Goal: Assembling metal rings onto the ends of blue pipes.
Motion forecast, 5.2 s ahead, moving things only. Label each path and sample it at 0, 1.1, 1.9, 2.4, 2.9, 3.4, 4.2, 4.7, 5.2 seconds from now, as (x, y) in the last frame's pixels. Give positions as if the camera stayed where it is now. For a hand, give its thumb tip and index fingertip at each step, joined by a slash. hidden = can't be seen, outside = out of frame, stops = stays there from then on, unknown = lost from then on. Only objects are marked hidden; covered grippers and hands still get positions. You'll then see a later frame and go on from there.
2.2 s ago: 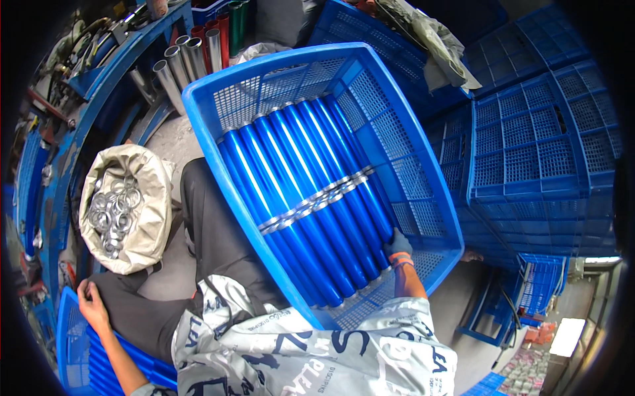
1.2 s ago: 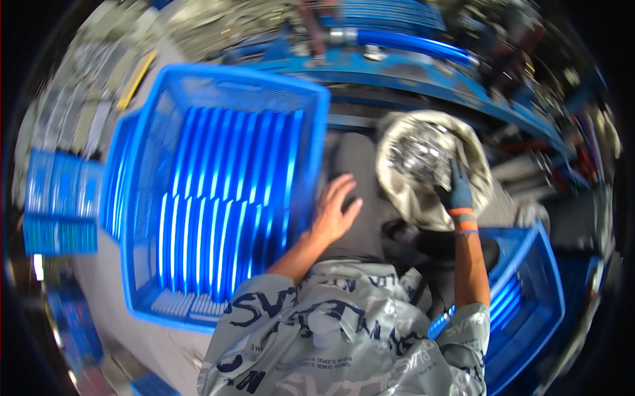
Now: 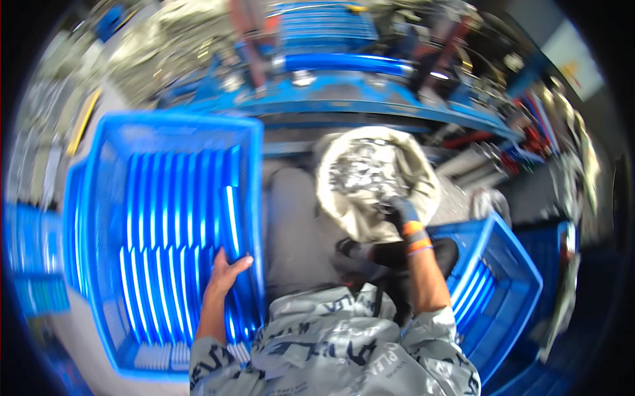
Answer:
blue metal pipe: (342, 62) (342, 62) (342, 62) (342, 62) (342, 62) (301, 51) outside (517, 180) (528, 244)
blue metal pipe: (234, 233) (298, 225) (262, 195) (280, 203) (263, 180) (249, 163) (280, 135) (315, 66) (324, 63)
silver metal ring: (387, 206) (387, 217) (148, 168) (163, 194) (176, 191) (163, 184) (191, 140) (247, 68) hidden
silver metal ring: hidden (394, 247) (378, 209) (373, 210) (340, 171) (330, 149) (364, 135) (378, 70) (353, 62)
left hand: (251, 260)/(242, 244) (288, 243)/(309, 205) (241, 180)/(252, 174) (261, 199)/(266, 185) (238, 173)/(254, 168) (236, 161)/(244, 158) (276, 131)/(275, 126) (323, 52)/(317, 65) (275, 124)/(276, 119)
right hand: (384, 207)/(384, 203) (392, 241)/(386, 196) (401, 209)/(381, 210) (384, 222)/(385, 192) (372, 133)/(369, 123) (343, 41)/(336, 30) (390, 7)/outside (498, 198)/(498, 180) (506, 263)/(535, 252)

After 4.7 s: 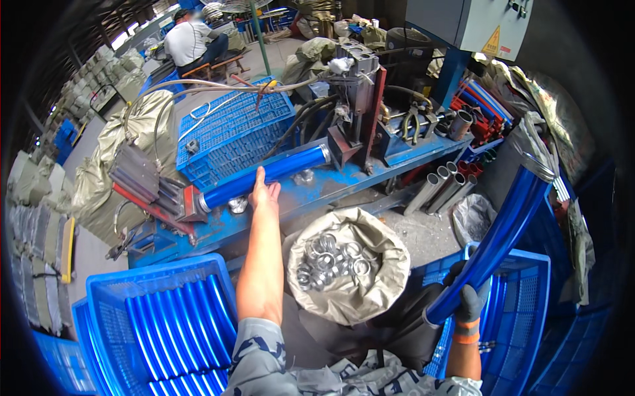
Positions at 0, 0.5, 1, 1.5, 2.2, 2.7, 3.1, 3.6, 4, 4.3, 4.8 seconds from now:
blue metal pipe: (491, 247) (522, 283) (458, 314) (455, 311) hidden hidden hidden hidden hidden hidden hidden
blue metal pipe: hidden hidden hidden hidden hidden hidden hidden outside outside (227, 344) (302, 308)
blue metal pipe: hidden hidden hidden hidden hidden hidden hidden outside outside (242, 347) (318, 308)
silver metal ring: (325, 153) (338, 170) stops
silver metal ring: hidden hidden hidden hidden hidden hidden hidden hidden hidden (357, 315) (402, 313)
left hand: (264, 166)/(265, 176) (246, 260)/(246, 252) (276, 290)/(268, 283) (280, 298)/(273, 291) (257, 326)/(248, 319) outside outside outside outside (247, 370)/(211, 343) (327, 312)/(324, 278)
right hand: (467, 291)/(471, 251) (500, 316)/(532, 285) (452, 333)/(469, 322) (448, 330)/(463, 320) (371, 291)/(370, 278) (356, 276)/(362, 274) (356, 289)/(359, 282) (355, 287)/(360, 281) (367, 283)/(369, 268) (376, 311)/(349, 298) (423, 309)/(398, 295)

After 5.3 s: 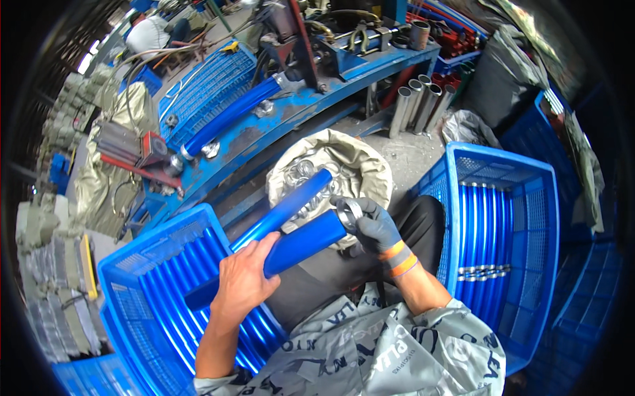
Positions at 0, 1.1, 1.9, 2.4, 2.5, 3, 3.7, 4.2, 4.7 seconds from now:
blue metal pipe: (231, 115) (231, 115) (231, 115) (231, 115) (231, 115) (231, 115) (231, 115) (210, 113) outside
blue metal pipe: (273, 259) (270, 265) (235, 269) (241, 264) (247, 253) (259, 250) (241, 248) (217, 231) (240, 148)
silver metal ring: (279, 82) (279, 82) (279, 82) (279, 82) (279, 82) (279, 82) (279, 82) (252, 78) (297, 92)
silver metal ring: (349, 214) (321, 221) (140, 283) (160, 290) (163, 278) (181, 284) (174, 285) (165, 273) (165, 181)
silver metal ring: hidden hidden hidden hidden hidden (336, 202) (299, 207) (250, 177) (297, 102)
left hand: (272, 276)/(272, 236) (269, 278)/(266, 243) (198, 274)/(203, 257) (195, 272)/(206, 259) (201, 261)/(212, 248) (223, 259)/(232, 245) (208, 260)/(219, 244) (186, 243)/(195, 232) (211, 146)/(213, 147)
right hand: (357, 224)/(344, 203) (327, 237)/(317, 205) (322, 196)/(329, 170) (324, 194)/(329, 180) (339, 185)/(342, 179) (336, 206)/(324, 195) (306, 222)/(296, 194) (231, 106)/(223, 90) (318, 40)/(314, 28)

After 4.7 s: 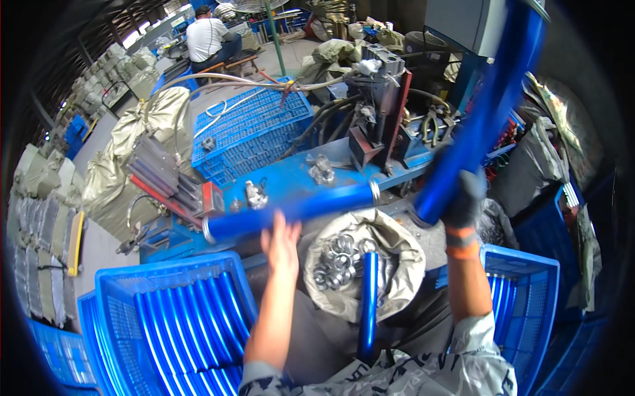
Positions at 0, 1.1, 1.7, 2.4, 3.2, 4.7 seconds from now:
blue metal pipe: (481, 124) (517, 308) (495, 324) hidden hidden hidden
blue metal pipe: (293, 211) (282, 170) stops
blue metal pipe: (369, 305) (365, 303) (351, 284) (301, 322) (311, 328) (253, 345)
silver metal ring: (531, 6) (530, 260) hidden hidden hidden hidden
silver metal ring: (208, 230) (228, 202) stops
silver metal ring: (375, 191) hidden hidden (343, 153) stops
silver metal ring: hidden hidden hidden hidden (384, 303) (163, 346)
left hand: (279, 215)/(273, 211) (387, 311)/(373, 283) (381, 295)/(365, 273) (308, 353)/(285, 331) (321, 352)/(320, 325) (235, 349)/(240, 332)
right hand: (459, 174)/(447, 148) (496, 333)/(518, 324) (481, 323)/(490, 317) (339, 281)/(329, 265) (389, 318)/(383, 287) (353, 281)/(354, 280)

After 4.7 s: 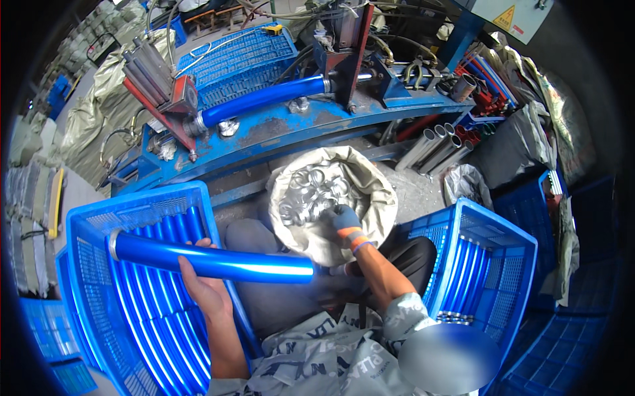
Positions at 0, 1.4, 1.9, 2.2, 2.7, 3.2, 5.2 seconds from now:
blue metal pipe: (263, 98) (263, 98) (263, 98) (263, 98) (282, 88) (487, 124) (476, 299)
blue metal pipe: (213, 262) (260, 246) (252, 236) (241, 217) (214, 199) (267, 89) (279, 94)
silver metal ring: (200, 121) (200, 121) (200, 121) (200, 121) (214, 98) (527, 20) hidden
silver metal ring: (326, 84) (326, 84) (326, 84) (326, 84) (349, 76) (412, 219) hidden
silver metal ring: (115, 245) (157, 257) (158, 250) (167, 242) (145, 230) (190, 110) hidden
silver metal ring: (327, 210) (354, 229) (341, 219) (317, 196) (291, 166) (345, 80) hidden
left hand: (187, 255)/(197, 238) (226, 251)/(235, 237) (227, 241)/(232, 227) (201, 228)/(220, 213) (185, 213)/(202, 199) (261, 85)/(257, 94) (292, 186)/(276, 177)
right hand: (330, 212)/(332, 213) (360, 244)/(358, 203) (344, 225)/(339, 201) (341, 145)/(333, 130) (306, 78)/(300, 63) (461, 158)/(462, 137) (500, 289)/(498, 288)

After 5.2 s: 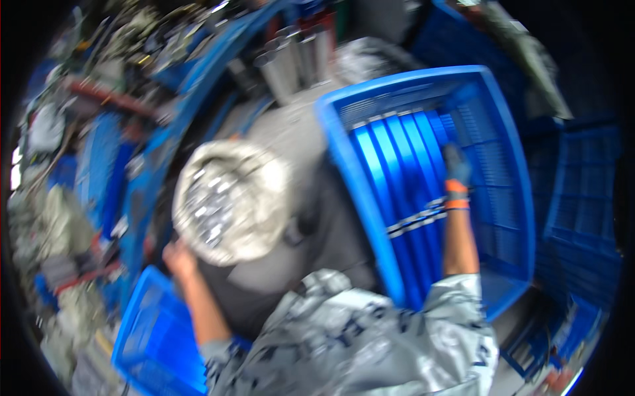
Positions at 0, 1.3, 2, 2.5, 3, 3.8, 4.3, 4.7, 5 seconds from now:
blue metal pipe: hidden hidden (189, 335) (179, 318) (120, 315) (160, 329) (161, 331) (161, 326) (164, 326)
left hand: (176, 233)/(166, 236) (157, 281)/(150, 277) (200, 332)/(198, 334) (190, 323)/(194, 329) (145, 329)/(131, 323) (168, 350)/(146, 330) (170, 351)/(146, 329) (170, 344)/(145, 325) (172, 342)/(149, 324)
right hand: (453, 145)/(451, 145) (222, 202)/(218, 187) (230, 195)/(228, 181) (247, 190)/(247, 180) (234, 176)/(237, 178) (193, 291)/(168, 259) (195, 295)/(170, 266) (195, 289)/(174, 267) (194, 295)/(168, 268)

